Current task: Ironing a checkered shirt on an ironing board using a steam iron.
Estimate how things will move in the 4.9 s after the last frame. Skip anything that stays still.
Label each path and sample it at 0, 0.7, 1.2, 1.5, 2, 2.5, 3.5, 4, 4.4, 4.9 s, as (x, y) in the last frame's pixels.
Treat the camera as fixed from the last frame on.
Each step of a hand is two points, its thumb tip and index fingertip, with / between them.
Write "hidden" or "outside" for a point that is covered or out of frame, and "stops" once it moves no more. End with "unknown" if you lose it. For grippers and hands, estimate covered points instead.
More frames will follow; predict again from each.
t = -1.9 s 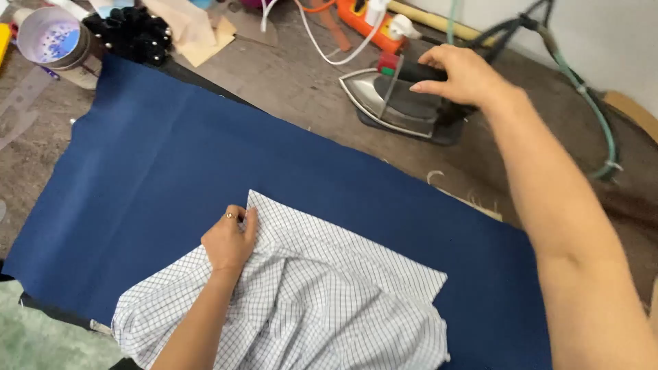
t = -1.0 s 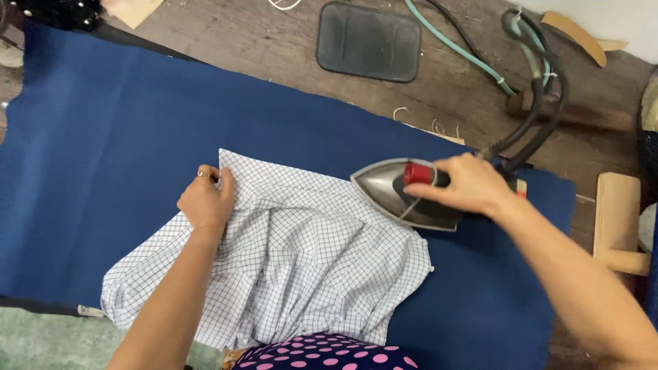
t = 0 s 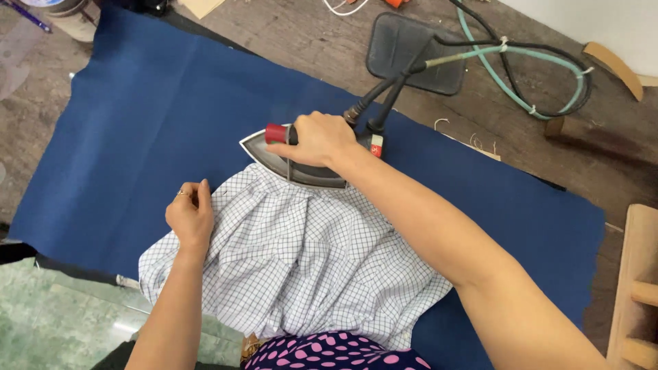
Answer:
white checkered shirt: (303, 257) (308, 251) (305, 254) (302, 254) (301, 259) (322, 297) outside outside outside outside
steam iron with red knob: (303, 154) (430, 204) (444, 155) (428, 80) (426, 73) stops
left hand: (203, 182)/(205, 193) (206, 182)/(204, 194) (208, 181)/(204, 194) (207, 183)/(203, 199) (234, 193)/(223, 196) (312, 333)/(318, 323) outside (301, 366)/(304, 353) outside outside
right hand: (269, 148)/(307, 151) (409, 200)/(447, 209) (427, 131)/(454, 147) (404, 50)/(438, 67) (323, 128)/(337, 139) (356, 260)/(360, 282) outside outside outside outside

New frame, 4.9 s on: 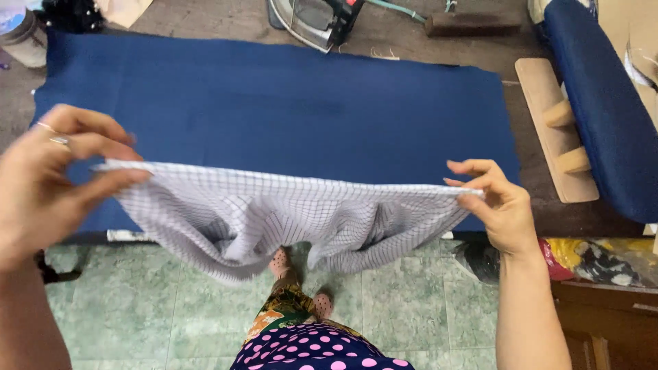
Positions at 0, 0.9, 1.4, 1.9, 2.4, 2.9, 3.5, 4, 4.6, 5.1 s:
white checkered shirt: (293, 216) (271, 179) (272, 172) (262, 163) (267, 170) (269, 178) (267, 182) (267, 185) (253, 170) (241, 168)
steam iron with red knob: (317, 18) (317, 18) (317, 18) (312, 12) (352, 111) (333, 118) (249, 110) (271, 116) (345, 88) (301, 7)
left hand: (144, 174)/(138, 159) (194, 113)/(185, 114) (199, 111)/(189, 117) (190, 102)/(186, 110) (197, 111)/(189, 116) (191, 111)/(187, 115) (172, 102)/(170, 114) (150, 122)/(163, 139) (157, 113)/(163, 135) (156, 122)/(165, 135)
right hand: (459, 195)/(461, 193) (350, 130)/(357, 133) (333, 4)/outside outside (333, 94)/(351, 92) (305, 109)/(332, 107) (206, 93)/(237, 94) (232, 107)/(264, 104) (312, 66)/(342, 75) outside

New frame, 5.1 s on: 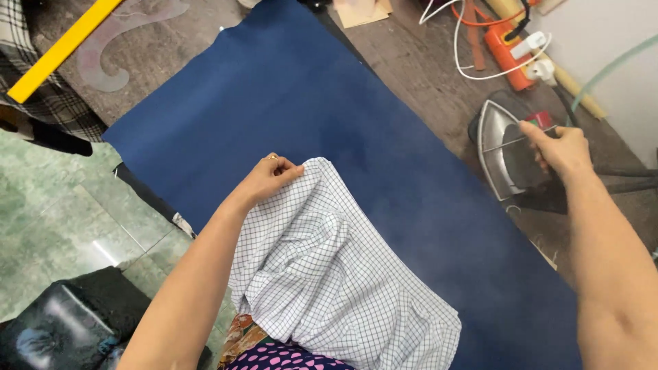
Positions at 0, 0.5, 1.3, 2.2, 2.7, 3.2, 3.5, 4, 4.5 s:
white checkered shirt: (334, 275) (338, 278) (349, 312) outside outside outside outside outside (503, 185)
left hand: (303, 167)/(299, 179) (302, 164)/(301, 175) (338, 247)/(379, 247) outside unknown
right hand: (520, 124)/(535, 148) (443, 179)/(446, 179) (356, 263)/(343, 260) outside outside outside outside outside (549, 333)/(559, 318)

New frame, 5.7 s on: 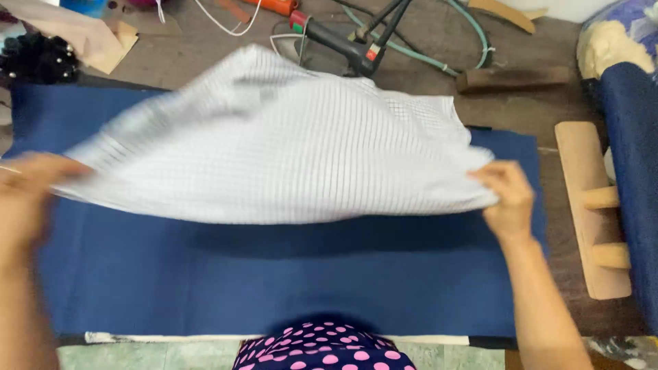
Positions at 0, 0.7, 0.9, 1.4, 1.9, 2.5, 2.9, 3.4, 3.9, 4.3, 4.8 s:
white checkered shirt: (293, 149) (315, 214) (315, 220) (324, 220) (320, 193) (304, 168) (298, 172) (302, 171) (292, 177) (292, 182) (285, 174)
left hand: (97, 179)/(105, 183) (122, 303)/(145, 276) (151, 247)/(152, 245) (319, 186)/(301, 115) (241, 128)/(242, 108) (195, 156)/(161, 136) (151, 149)/(139, 133) (248, 197)/(260, 154) (126, 255)/(108, 255) (125, 224)/(123, 231) (114, 248)/(102, 226)
right hand: (483, 181)/(468, 173) (467, 309)/(455, 301) (464, 257)/(456, 242) (415, 175)/(420, 173) (417, 155)/(419, 147) (435, 158)/(445, 149) (429, 161)/(435, 161) (442, 152)/(445, 155) (458, 253)/(457, 261) (449, 256)/(451, 263) (458, 255)/(463, 262)

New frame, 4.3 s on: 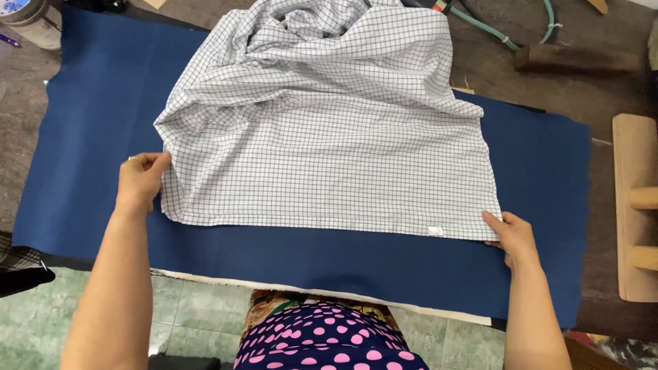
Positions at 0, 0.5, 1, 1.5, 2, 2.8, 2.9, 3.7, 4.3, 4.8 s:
white checkered shirt: (327, 125) (320, 116) (322, 114) (323, 117) (318, 114) (318, 114) (318, 114) (318, 114) (318, 114) (311, 110)
left hand: (169, 153)/(167, 161) (159, 176)/(148, 156) (205, 146)/(203, 134) (281, 113)/(285, 89) (245, 157)/(239, 135) (237, 155)/(217, 124) (238, 158)/(218, 124) (308, 133)/(302, 105) (255, 187)/(232, 162) (308, 132)/(299, 110)
right hand: (484, 212)/(485, 219) (493, 212)/(497, 220) (493, 146)/(505, 142) (479, 112)/(487, 107) (438, 153)/(451, 137) (269, 141)/(271, 114) (269, 141)/(271, 114) (395, 131)/(403, 109) (464, 165)/(481, 147) outside

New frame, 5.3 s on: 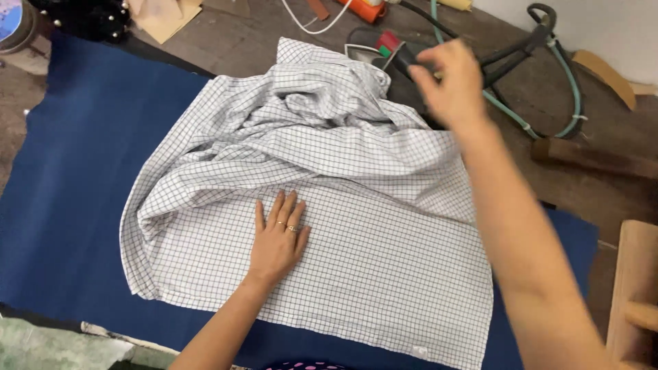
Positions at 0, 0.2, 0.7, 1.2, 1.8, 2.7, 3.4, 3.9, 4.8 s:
white checkered shirt: (314, 200) (314, 200) (314, 200) (314, 200) (314, 200) (314, 200) (314, 200) (315, 205) (270, 261)
steam iron with red knob: (406, 72) (406, 83) (487, 90) (489, 290) (490, 287) (334, 248) (280, 282) (196, 277) (153, 306)
left hand: (309, 228)/(302, 202) (308, 230)/(300, 202) (308, 236)/(302, 209) (316, 233)/(314, 210) (369, 241)/(370, 211) (262, 238)/(256, 214) (228, 238)/(207, 206) (130, 211)/(125, 212) (97, 240)/(97, 237)
right hand: (408, 79)/(412, 69) (391, 67)/(397, 68) (487, 57)/(508, 76) (482, 271)/(501, 280) (471, 273)/(491, 284) (303, 228)/(336, 237) (255, 254)/(301, 266) (169, 249)/(210, 257) (124, 295)/(181, 285)

